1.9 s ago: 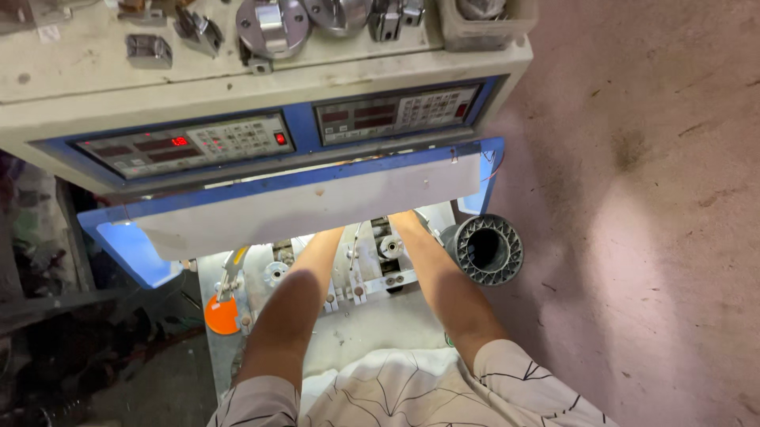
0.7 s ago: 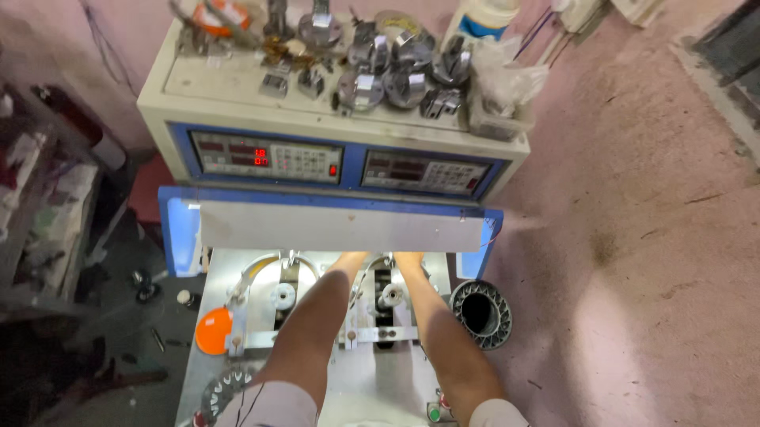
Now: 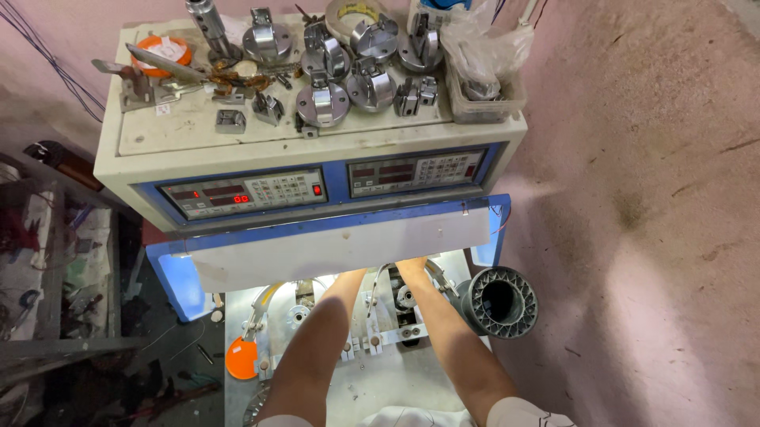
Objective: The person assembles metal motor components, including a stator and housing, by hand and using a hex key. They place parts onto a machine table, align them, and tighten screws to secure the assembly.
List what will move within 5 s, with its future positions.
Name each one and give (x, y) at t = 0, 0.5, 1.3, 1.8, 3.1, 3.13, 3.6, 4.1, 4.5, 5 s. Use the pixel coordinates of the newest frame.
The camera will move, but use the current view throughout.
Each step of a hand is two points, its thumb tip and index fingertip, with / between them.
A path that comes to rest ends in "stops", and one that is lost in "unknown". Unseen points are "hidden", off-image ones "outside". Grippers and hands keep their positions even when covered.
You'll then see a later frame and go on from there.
left hand: (383, 228)/(383, 225) (385, 229)/(384, 226) (385, 233)/(385, 231) (381, 235)/(380, 232) (384, 234)/(383, 232) (384, 234)/(383, 232) (388, 235)/(385, 233) (386, 241)/(384, 239) (384, 248)/(381, 246) (400, 390)/(399, 387)
right hand: (391, 228)/(391, 226) (389, 222)/(388, 220) (403, 222)/(402, 220) (404, 221)/(403, 219) (402, 223)/(402, 221) (402, 223)/(401, 221) (402, 223)/(401, 220) (402, 222)/(402, 219) (422, 236)/(421, 233) (416, 386)/(417, 381)

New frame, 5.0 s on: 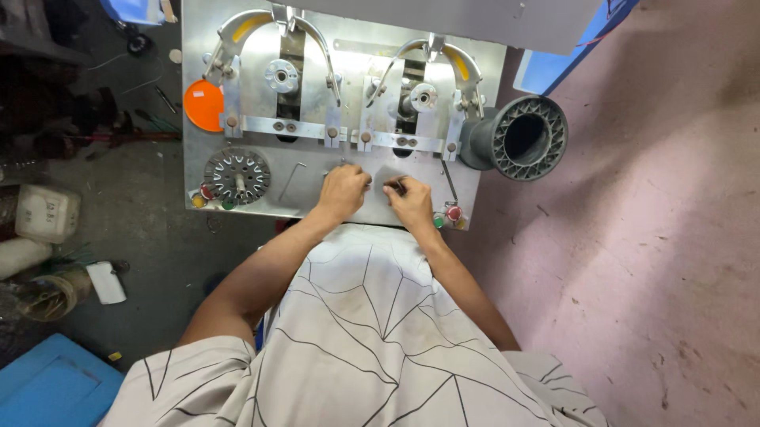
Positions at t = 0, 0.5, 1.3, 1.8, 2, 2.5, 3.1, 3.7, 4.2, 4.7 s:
round steel fixture with clevis top: (435, 45) (435, 45) hidden hidden hidden (417, 122) (305, 207) (304, 192) (278, 194) (278, 194)
small metal screw: (393, 185) (397, 164) (364, 162) stops
left hand: (368, 186)/(367, 183) (368, 185)/(364, 175) outside outside outside (389, 119)/(401, 128) (291, 180)/(323, 194) (294, 170)/(325, 191) (231, 46)/(235, 39) outside
right hand: (386, 186)/(388, 182) (388, 167)/(392, 164) outside outside outside (405, 108)/(420, 107) (306, 188)/(328, 192) (313, 168)/(331, 187) (336, 61)/(346, 59) outside

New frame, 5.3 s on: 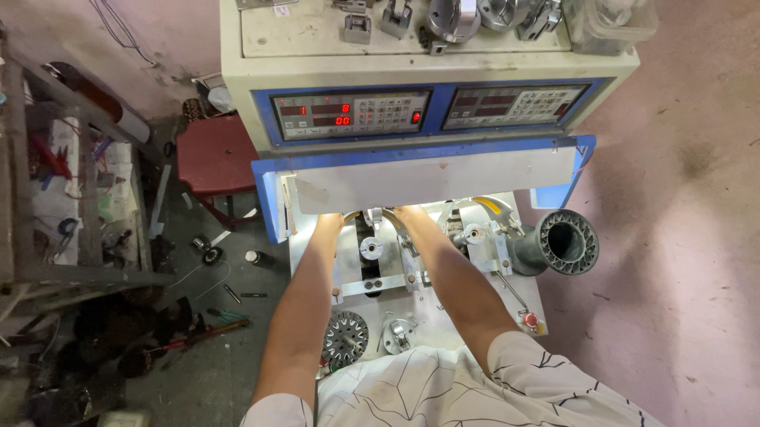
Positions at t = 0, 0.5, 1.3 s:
round steel fixture with clevis top: (373, 216) (398, 238) (474, 210)
left hand: (356, 173)/(350, 177) (360, 247)/(360, 247) (416, 214)/(409, 203)
right hand: (370, 185)/(379, 183) (388, 222)/(391, 214) (456, 205)/(457, 199)

